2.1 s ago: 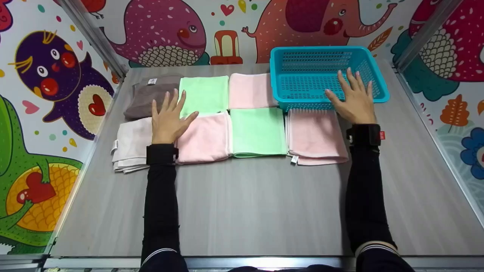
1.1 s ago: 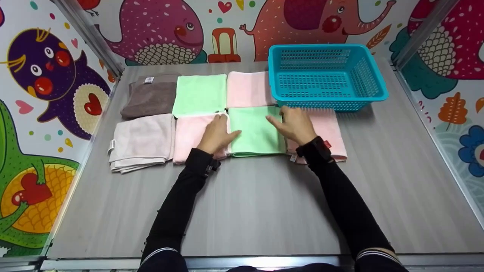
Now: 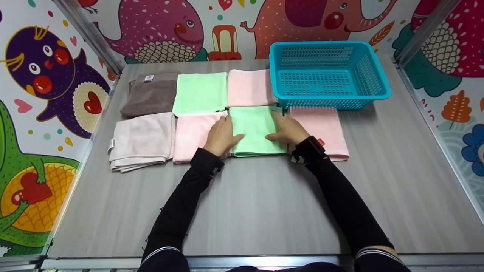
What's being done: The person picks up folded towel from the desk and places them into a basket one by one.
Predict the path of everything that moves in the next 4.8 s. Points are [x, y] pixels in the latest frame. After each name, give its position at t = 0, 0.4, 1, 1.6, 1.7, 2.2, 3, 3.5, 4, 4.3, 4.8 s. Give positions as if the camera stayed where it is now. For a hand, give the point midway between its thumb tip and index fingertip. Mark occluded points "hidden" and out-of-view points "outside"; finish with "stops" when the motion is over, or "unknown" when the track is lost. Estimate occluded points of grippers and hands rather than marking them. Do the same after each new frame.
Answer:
light green folded towel: [258, 131] [258, 131] [256, 129] [254, 115] [255, 113] [262, 99] [306, 65] [301, 82] stops
left hand: [237, 130] [238, 136] [237, 131] [234, 115] [234, 114] [245, 98] [290, 72] [290, 88] [288, 97] [288, 98] [294, 93]
right hand: [268, 127] [267, 127] [267, 126] [267, 110] [267, 108] [278, 94] [318, 65] [313, 91] [315, 96] [314, 95] [318, 85]

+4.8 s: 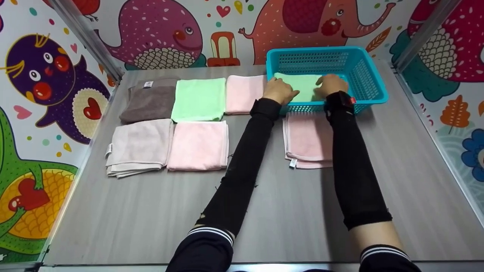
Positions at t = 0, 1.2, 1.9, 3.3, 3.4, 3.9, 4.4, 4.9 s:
pink folded towel: [198, 145] [199, 145] [206, 146] [254, 148] stops
left hand: [293, 98] [183, 132] [191, 137] [234, 151] stops
right hand: [316, 91] [304, 96] [305, 97] [298, 94] [291, 95] [259, 136] [258, 142] [259, 141]

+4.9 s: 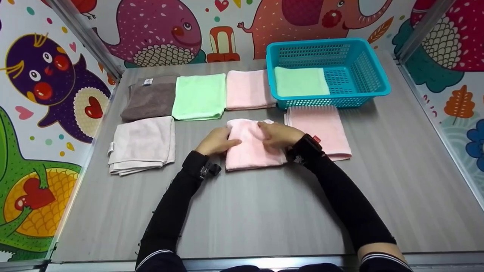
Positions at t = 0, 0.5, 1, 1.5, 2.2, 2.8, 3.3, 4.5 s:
pink folded towel: [255, 144] [255, 132] [252, 118] [250, 79] [291, 63] [304, 81] stops
left hand: [237, 144] [235, 134] [233, 119] [231, 79] [266, 63] [289, 85] [286, 93] [290, 88]
right hand: [261, 136] [261, 123] [262, 106] [260, 68] [302, 53] [318, 80] [319, 88] [320, 86]

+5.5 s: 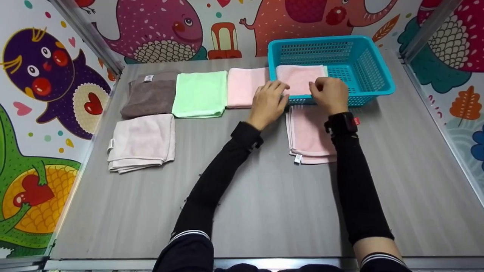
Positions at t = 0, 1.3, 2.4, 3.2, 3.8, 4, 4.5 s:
pale grayish-pink folded towel: [142, 142] [142, 142] [197, 140] [257, 139] stops
left hand: [288, 95] [156, 103] [186, 139] [242, 143] stops
right hand: [313, 91] [316, 92] [316, 92] [314, 90] [276, 122] [271, 128] [267, 129]

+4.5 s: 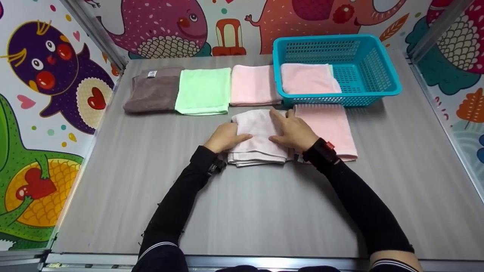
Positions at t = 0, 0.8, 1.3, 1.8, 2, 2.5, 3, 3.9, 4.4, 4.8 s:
pale grayish-pink folded towel: [259, 137] [259, 136] [263, 124] [259, 120] [257, 106] [257, 73] [280, 64] [309, 74] stops
left hand: [246, 139] [244, 137] [242, 127] [241, 119] [238, 106] [236, 76] [257, 62] [293, 81] [297, 86] [295, 87]
right hand: [270, 128] [271, 128] [275, 113] [273, 108] [272, 94] [276, 64] [303, 56] [332, 74] [333, 77] [331, 84]

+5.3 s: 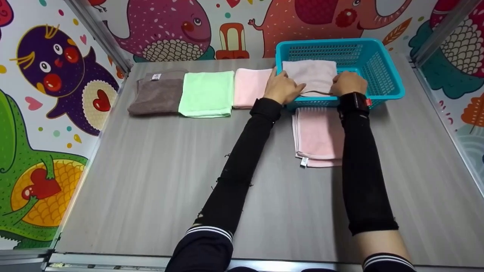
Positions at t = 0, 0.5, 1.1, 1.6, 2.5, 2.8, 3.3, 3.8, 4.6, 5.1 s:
pink folded towel: [252, 88] [252, 88] [252, 88] [252, 88] [256, 91] [255, 100] [257, 133] [259, 149] stops
left hand: [300, 89] [298, 84] [248, 105] [248, 108] [248, 110] [249, 117] [250, 147] [247, 165] [237, 151] [241, 151]
right hand: [334, 88] [339, 75] [325, 84] [326, 87] [327, 89] [327, 89] [327, 90] [326, 89] [282, 140] [268, 141]

